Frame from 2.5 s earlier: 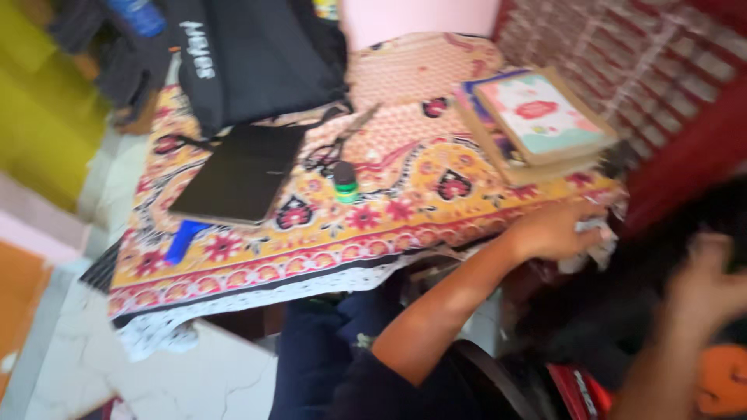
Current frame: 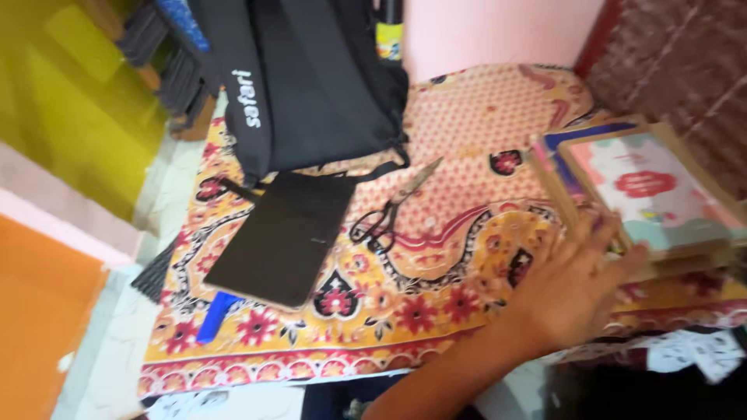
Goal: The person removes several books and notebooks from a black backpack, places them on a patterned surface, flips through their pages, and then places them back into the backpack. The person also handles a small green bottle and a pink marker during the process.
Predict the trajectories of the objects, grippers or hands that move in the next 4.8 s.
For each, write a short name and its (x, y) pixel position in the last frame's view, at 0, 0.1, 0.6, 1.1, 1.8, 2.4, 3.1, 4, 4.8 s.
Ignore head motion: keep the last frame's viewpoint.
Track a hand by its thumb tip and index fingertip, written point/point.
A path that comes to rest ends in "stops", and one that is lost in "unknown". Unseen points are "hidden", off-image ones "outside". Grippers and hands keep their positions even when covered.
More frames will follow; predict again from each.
black-handled scissors: (392, 205) (392, 205) (392, 205) (392, 205) (411, 210) (676, 385) (618, 396) (666, 393) hidden
wooden table drawer: hidden hidden hidden hidden hidden hidden (522, 350) (569, 396) (595, 392)
left hand: (602, 295)/(628, 253) (551, 276)/(567, 246) (407, 269)/(396, 243) (401, 276)/(392, 249) (402, 275)/(384, 262) (560, 398)/(572, 375) (560, 358)/(559, 344) (586, 418)/(600, 400) (512, 352)/(549, 331)

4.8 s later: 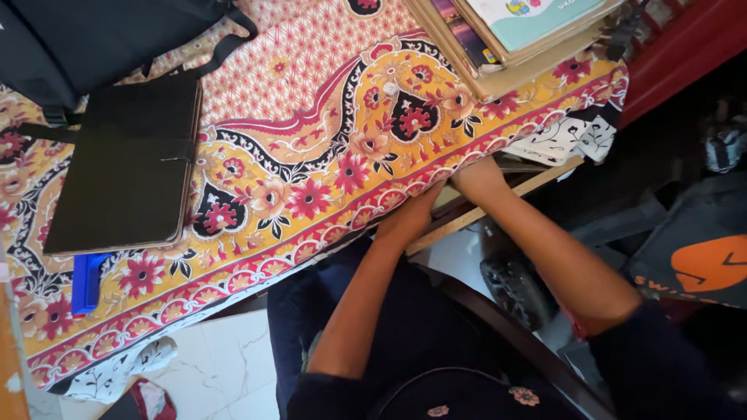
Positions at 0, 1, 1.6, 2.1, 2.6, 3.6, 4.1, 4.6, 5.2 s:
black notebook: (126, 166) (126, 166) (126, 166) (135, 198) (103, 216) (46, 264) stops
blue and red toy gun: (86, 281) (86, 281) (86, 281) (92, 307) (36, 371) (47, 275) stops
black Safari backpack: (105, 37) (105, 37) (105, 37) (105, 37) (105, 37) outside outside outside outside
wooden table drawer: (493, 205) (476, 189) hidden hidden hidden hidden hidden hidden hidden
left hand: (420, 201)/(446, 169) (437, 234)/(438, 209) (324, 240)/(309, 216) (94, 315)/(14, 338) outside (97, 135)/(71, 120) (105, 136)/(72, 121) (84, 121)/(2, 93) (115, 124)/(85, 109)
right hand: (447, 164)/(441, 141) (471, 187)/(438, 184) (452, 188)/(461, 175) (166, 208)/(175, 208) (125, 232)/(137, 220) (37, 75)/(27, 47) outside outside outside

